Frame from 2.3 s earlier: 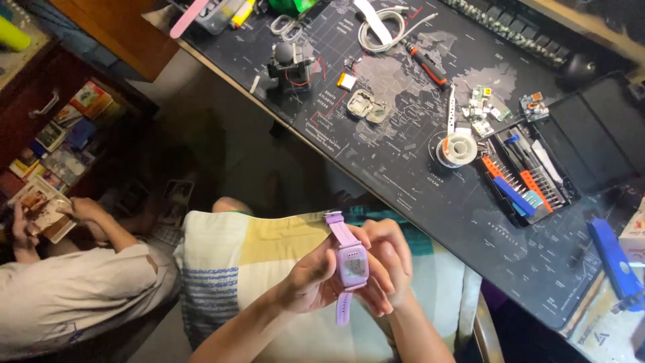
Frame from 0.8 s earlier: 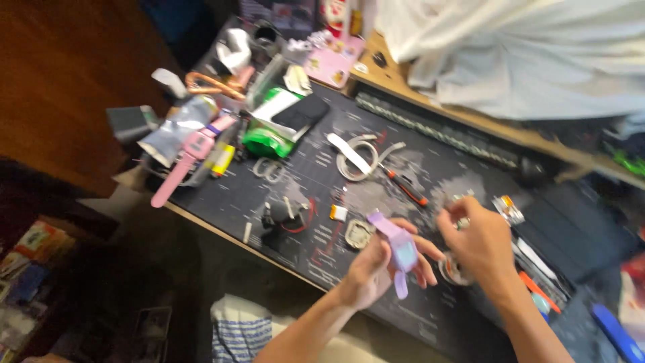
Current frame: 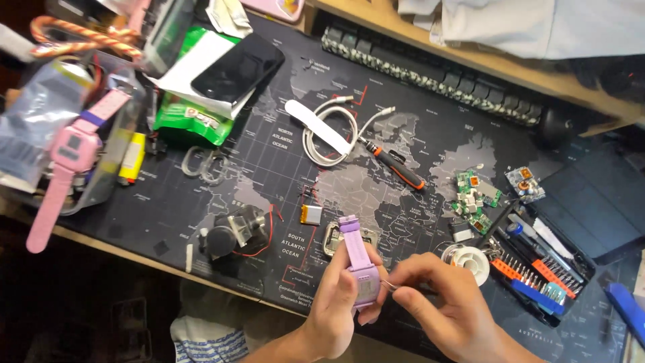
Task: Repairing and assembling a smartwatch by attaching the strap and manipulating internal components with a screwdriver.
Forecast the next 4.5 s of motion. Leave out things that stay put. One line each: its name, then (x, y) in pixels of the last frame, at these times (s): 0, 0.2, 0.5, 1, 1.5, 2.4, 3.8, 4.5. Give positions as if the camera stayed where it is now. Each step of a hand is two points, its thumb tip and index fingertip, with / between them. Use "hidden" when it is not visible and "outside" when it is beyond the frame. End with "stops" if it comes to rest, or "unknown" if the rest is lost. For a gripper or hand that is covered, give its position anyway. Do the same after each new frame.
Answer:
left hand: (348, 276)/(377, 266) (345, 277)/(378, 268) (350, 279)/(379, 271) (353, 290)/(375, 274) (358, 301)/(367, 275) (351, 297)/(364, 275) (361, 300)/(359, 274) (354, 296)/(360, 277)
right hand: (401, 291)/(393, 282) (393, 290)/(394, 290) (390, 287)/(393, 290) (390, 290)/(395, 296) (385, 291)/(391, 294) (385, 289)/(386, 287) (380, 291)/(384, 287) (389, 290)/(386, 286)

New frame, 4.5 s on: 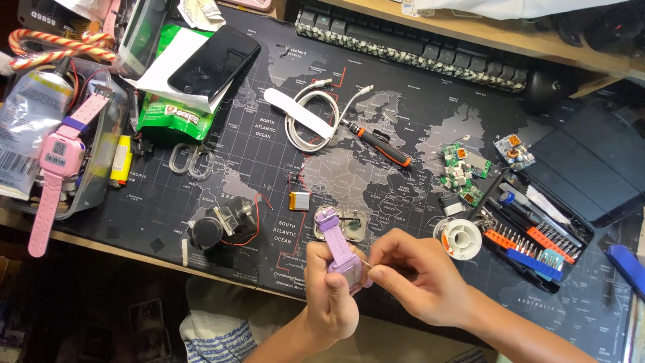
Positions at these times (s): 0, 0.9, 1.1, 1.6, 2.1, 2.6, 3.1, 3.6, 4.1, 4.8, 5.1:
purple smartwatch: (348, 274) (351, 276) (351, 276) (357, 278) (357, 274) (349, 269) (357, 270) (355, 267) (368, 266) (356, 247) (358, 243)
curved metal tweezers: (387, 270) (392, 271) (392, 269) (394, 272) (397, 272) (387, 272) (391, 263) (398, 268) (400, 271) (423, 247) (419, 245)
left hand: (336, 279)/(346, 261) (341, 283)/(352, 263) (341, 285)/(352, 263) (350, 293)/(358, 273) (356, 291)/(353, 270) (342, 274)/(347, 261) (353, 273)/(356, 261) (356, 277)/(355, 256) (374, 283)/(362, 273) (370, 249)/(375, 223) (370, 249)/(375, 219)
right hand: (372, 271)/(371, 268) (371, 276)/(385, 275) (372, 275)/(386, 275) (377, 282)/(396, 279) (374, 274)/(389, 275) (369, 274)/(379, 266) (376, 262)/(388, 257) (374, 268)/(374, 258) (379, 271)/(388, 263) (404, 244)/(401, 242) (399, 250)/(405, 244)

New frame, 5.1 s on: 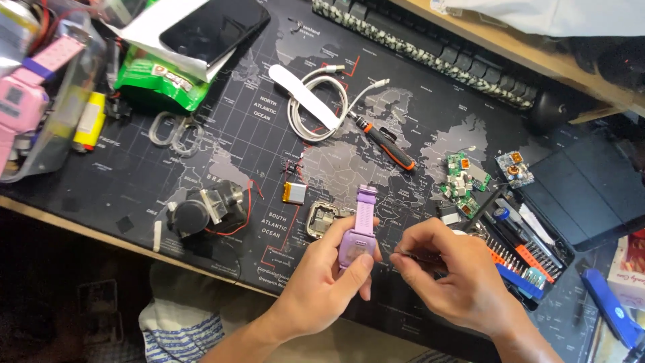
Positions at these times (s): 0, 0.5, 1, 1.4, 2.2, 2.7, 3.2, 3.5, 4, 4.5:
curved metal tweezers: (419, 257) (413, 259) (415, 258) (412, 254) (399, 251) (397, 252) (394, 254) (397, 253) (425, 246) (461, 207)
left hand: (371, 257)/(377, 225) (372, 263)/(381, 233) (373, 261)/(385, 240) (373, 258)/(373, 237) (367, 253)/(368, 231) (365, 254)/(369, 230) (365, 255)/(367, 234) (374, 257)/(375, 237) (370, 258)/(373, 234) (363, 259)/(364, 231)
right hand: (397, 259)/(405, 255) (390, 261)/(405, 260) (391, 260)/(406, 261) (390, 257)/(397, 262) (379, 251)/(383, 251) (376, 251)/(382, 251) (375, 253)/(380, 252) (378, 249)/(386, 252) (405, 238)/(398, 230) (457, 212)/(449, 185)

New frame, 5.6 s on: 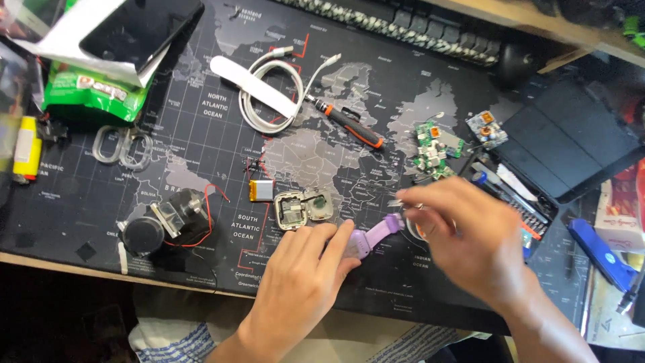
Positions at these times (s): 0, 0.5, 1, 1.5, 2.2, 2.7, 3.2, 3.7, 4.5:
curved metal tweezers: (424, 214) (374, 239) (376, 248) (380, 252) (387, 260) (387, 258) (386, 253) (377, 252) (388, 258)
left hand: (355, 256)/(349, 226) (347, 256)/(344, 240) (342, 260)/(347, 248) (341, 253)/(344, 249) (341, 253)/(346, 248) (342, 255)/(347, 248) (338, 257)/(345, 250) stops
right hand: (413, 204)/(402, 199) (377, 249)/(377, 237) (372, 250)/(381, 251) (373, 262)/(381, 256) (383, 262)/(383, 264) (377, 259)/(384, 264) (374, 253)/(385, 260) (369, 250)/(381, 258) (368, 252)/(376, 254)

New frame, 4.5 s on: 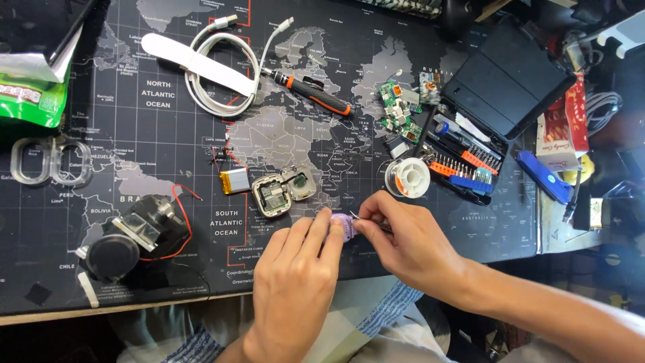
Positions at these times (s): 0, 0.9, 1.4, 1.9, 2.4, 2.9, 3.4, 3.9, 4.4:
purple smartwatch: (342, 227) (337, 226) (337, 231) (339, 231) (343, 229) (344, 232) (337, 228) (335, 230) (340, 247)
curved metal tweezers: (377, 224) (370, 214) (358, 220) (356, 218) (372, 215) (374, 152) (377, 183) (380, 220) (378, 229)
left hand: (332, 237)/(336, 224) (327, 238)/(334, 225) (327, 240)/(336, 222) (336, 244)/(336, 223) (339, 243)/(338, 222) (338, 250)/(339, 226) (330, 237)/(321, 219) (322, 257)/(335, 236) (352, 261)/(346, 249)
right hand: (358, 223)/(365, 223) (341, 224)/(349, 216) (353, 223)/(355, 217) (349, 226)/(360, 216) (356, 224)/(353, 211) (376, 152)/(379, 150) (386, 165)/(382, 157) (354, 228)/(357, 226) (355, 242)/(366, 240)

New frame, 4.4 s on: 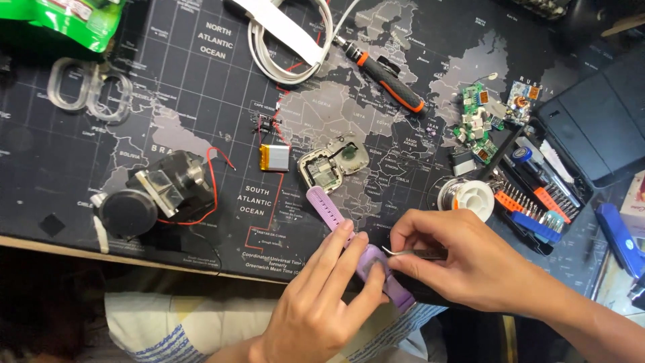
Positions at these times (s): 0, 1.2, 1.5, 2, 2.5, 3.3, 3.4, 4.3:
curved metal tweezers: (418, 254) (398, 253) (395, 250) (388, 251) (400, 254) (409, 259) stops
left hand: (383, 284)/(378, 267) (368, 269)/(366, 270) (364, 270)/(365, 271) (368, 267)/(372, 269) (359, 268)/(373, 269) (356, 268)/(371, 272) (355, 267)/(371, 273) (361, 268)/(373, 268)

